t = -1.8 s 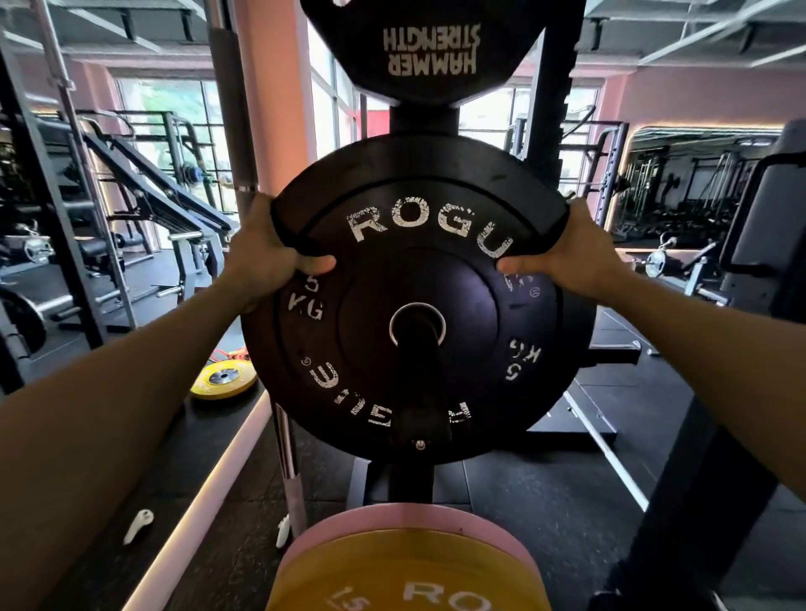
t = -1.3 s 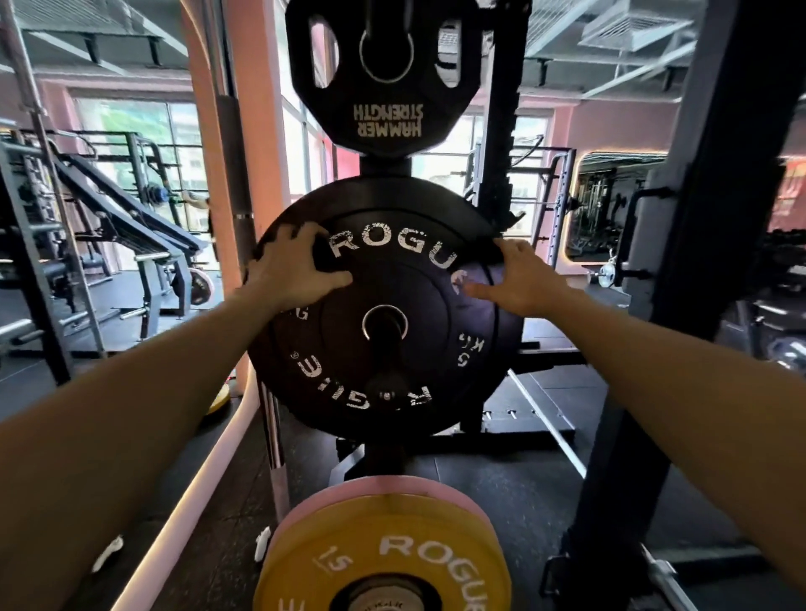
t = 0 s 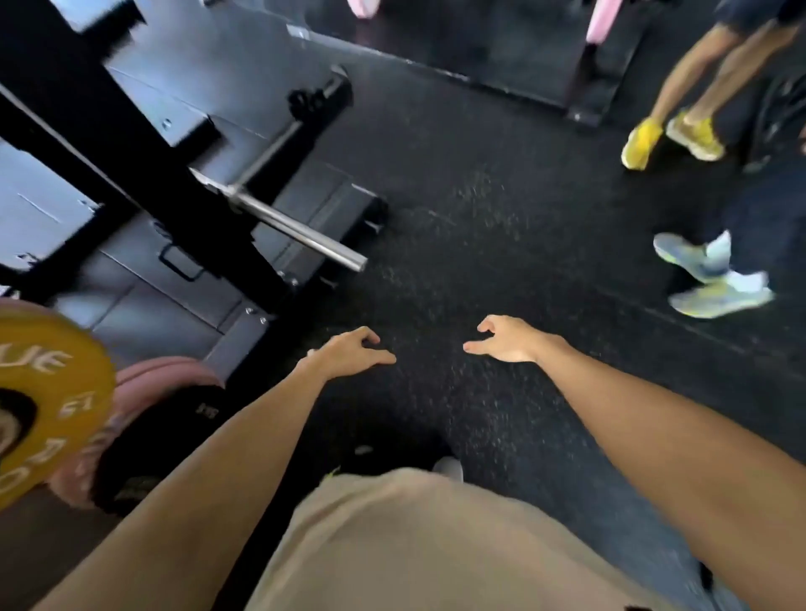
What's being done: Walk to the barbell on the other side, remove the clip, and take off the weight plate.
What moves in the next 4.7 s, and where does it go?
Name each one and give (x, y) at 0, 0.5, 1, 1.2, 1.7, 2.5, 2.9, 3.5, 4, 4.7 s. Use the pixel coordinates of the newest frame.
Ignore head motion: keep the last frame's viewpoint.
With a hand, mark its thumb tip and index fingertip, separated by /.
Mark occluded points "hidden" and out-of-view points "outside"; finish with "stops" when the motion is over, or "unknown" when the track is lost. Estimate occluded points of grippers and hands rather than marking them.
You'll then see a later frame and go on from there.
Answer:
left hand: (403, 357)/(384, 349) (447, 308)/(430, 312) (441, 192)/(427, 200) (438, 156)/(422, 168) (414, 67)/(405, 81) outside/(325, 11) outside outside outside outside
right hand: (466, 348)/(484, 334) (512, 334)/(526, 333) (503, 190)/(513, 194) (501, 147)/(509, 152) (471, 55)/(476, 64) outside outside outside outside outside

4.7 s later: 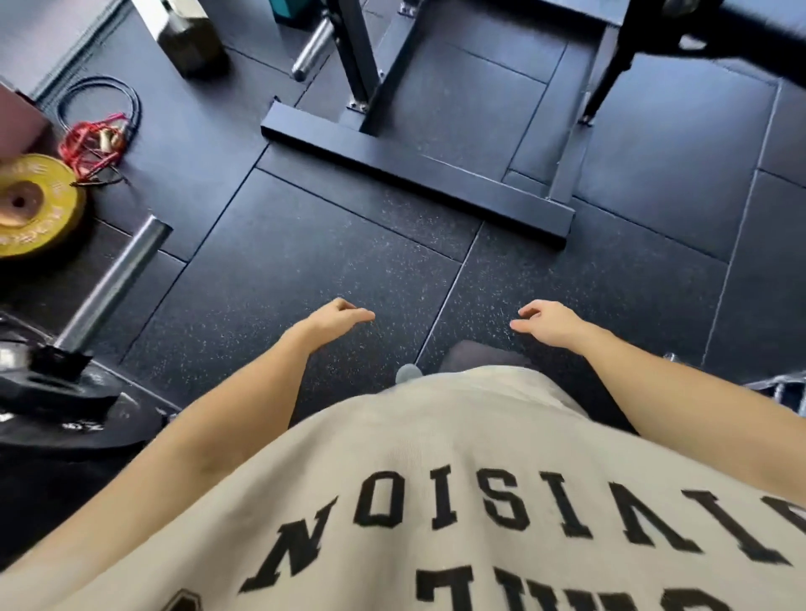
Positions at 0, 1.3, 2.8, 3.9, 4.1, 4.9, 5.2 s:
left hand: (375, 312)/(358, 313) (143, 153)/(154, 186) outside (70, 364)/(89, 369) (65, 361)/(80, 367) (54, 378)/(65, 388) (33, 369)/(66, 375)
right hand: (510, 325)/(518, 317) (156, 67)/(154, 75) outside (51, 328)/(62, 334) (50, 327)/(57, 342) (27, 355)/(51, 338) (23, 358)/(41, 336)

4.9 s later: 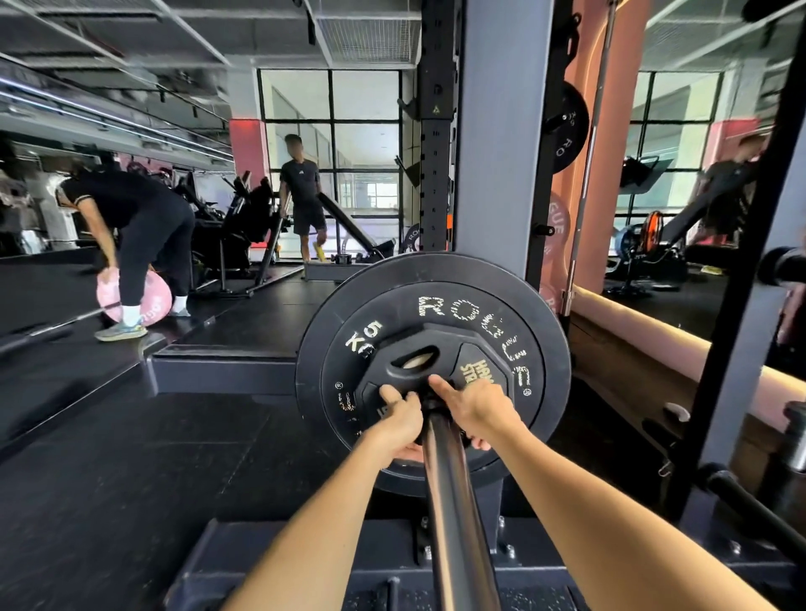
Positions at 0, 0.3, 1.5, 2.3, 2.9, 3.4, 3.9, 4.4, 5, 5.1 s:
black barbell collar clip: (436, 403) (435, 401) (444, 412) (460, 516) outside outside outside (172, 389) (227, 322) (234, 327)
left hand: (410, 390)/(406, 401) (425, 376)/(415, 407) (434, 388)/(422, 412) (449, 477)/(436, 512) outside outside outside/(120, 540) (160, 409)/(151, 355) (225, 336)/(215, 312) (233, 339)/(223, 316)
right hand: (432, 373)/(465, 421) (438, 374)/(468, 411) (481, 388)/(474, 439) (503, 468)/(502, 543) outside outside (216, 564)/(237, 545) (241, 363)/(250, 364) (280, 318)/(271, 313) (284, 319)/(271, 316)

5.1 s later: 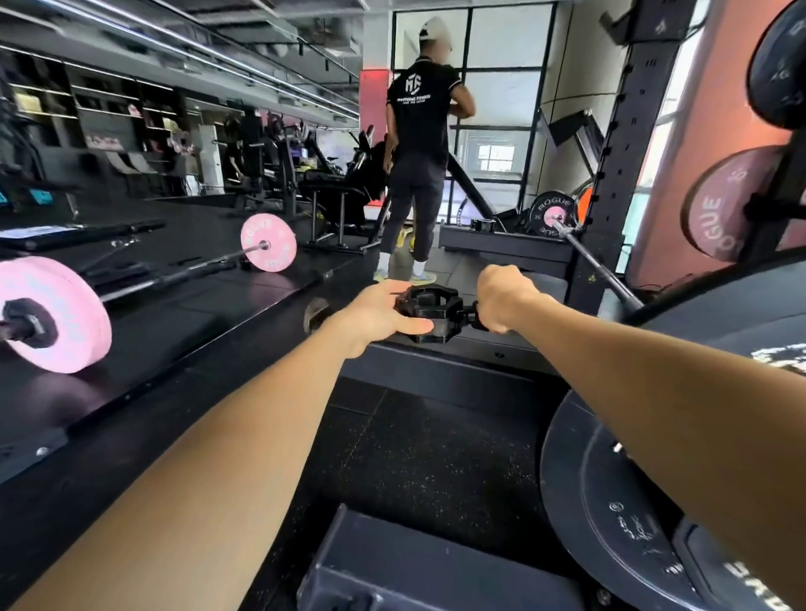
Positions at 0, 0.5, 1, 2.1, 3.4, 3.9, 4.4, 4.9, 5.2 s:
black barbell collar clip: (433, 314) (432, 327) stops
black Hammer Strength 5 kg plate: (762, 554) (762, 554) (762, 554) (762, 554) outside outside outside hidden hidden
left hand: (430, 331)/(409, 293) (437, 342)/(407, 301) (431, 373)/(396, 312) unknown
right hand: (508, 314)/(498, 309) (490, 330)/(487, 332) (463, 358)/(478, 322) unknown

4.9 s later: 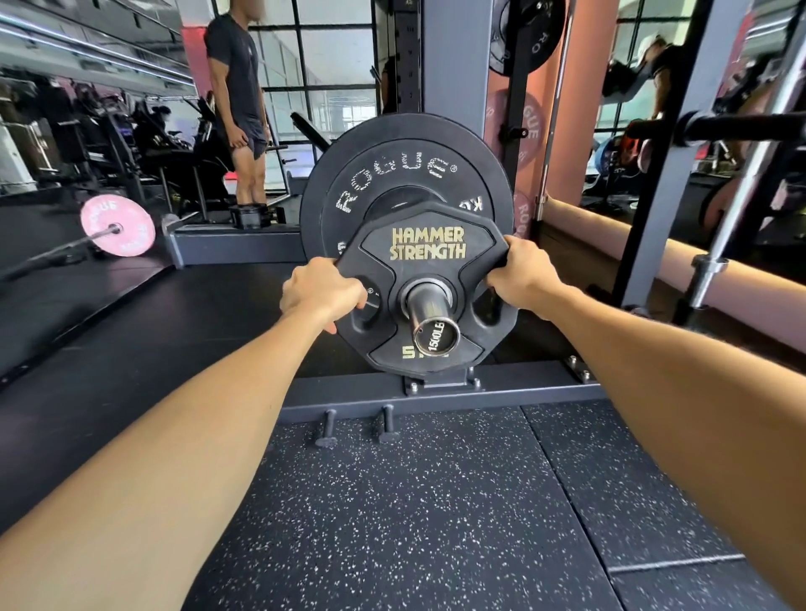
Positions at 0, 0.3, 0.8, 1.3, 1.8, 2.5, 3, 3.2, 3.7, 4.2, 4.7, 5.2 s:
black Hammer Strength 5 kg plate: (427, 295) (432, 315) (438, 345) (409, 89) outside hidden hidden hidden hidden outside outside outside
left hand: (360, 297)/(342, 282) (357, 319)/(340, 309) (351, 345)/(331, 317) (314, 121)/(285, 102) outside unknown
right hand: (498, 274)/(490, 259) (511, 287)/(499, 268) (530, 307)/(516, 289) (526, 78)/(549, 76) outside outside outside outside unknown

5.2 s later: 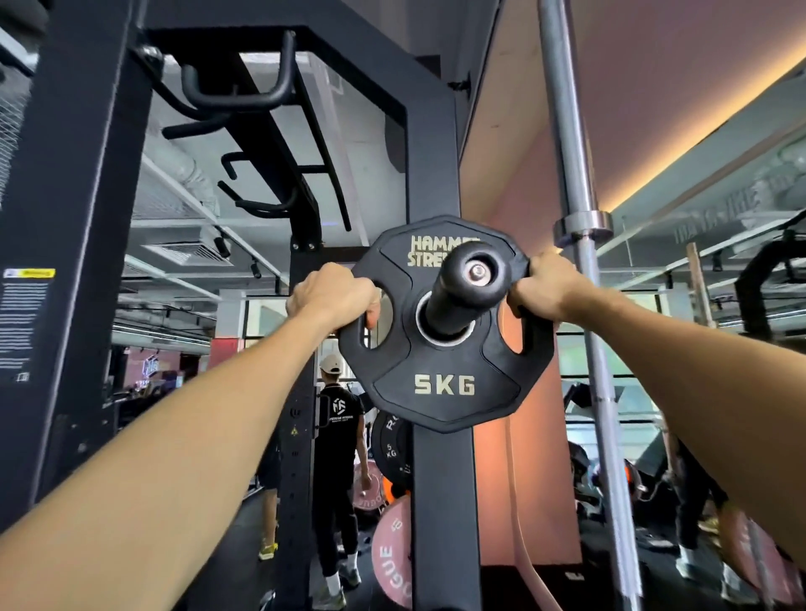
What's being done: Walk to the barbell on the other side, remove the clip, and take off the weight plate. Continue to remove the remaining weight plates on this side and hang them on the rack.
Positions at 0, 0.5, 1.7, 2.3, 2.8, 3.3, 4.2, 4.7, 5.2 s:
black Hammer Strength 5 kg plate: (445, 321) (444, 323) (370, 333) hidden hidden hidden hidden hidden hidden
right hand: (516, 300)/(520, 309) (508, 299)/(519, 297) outside unknown

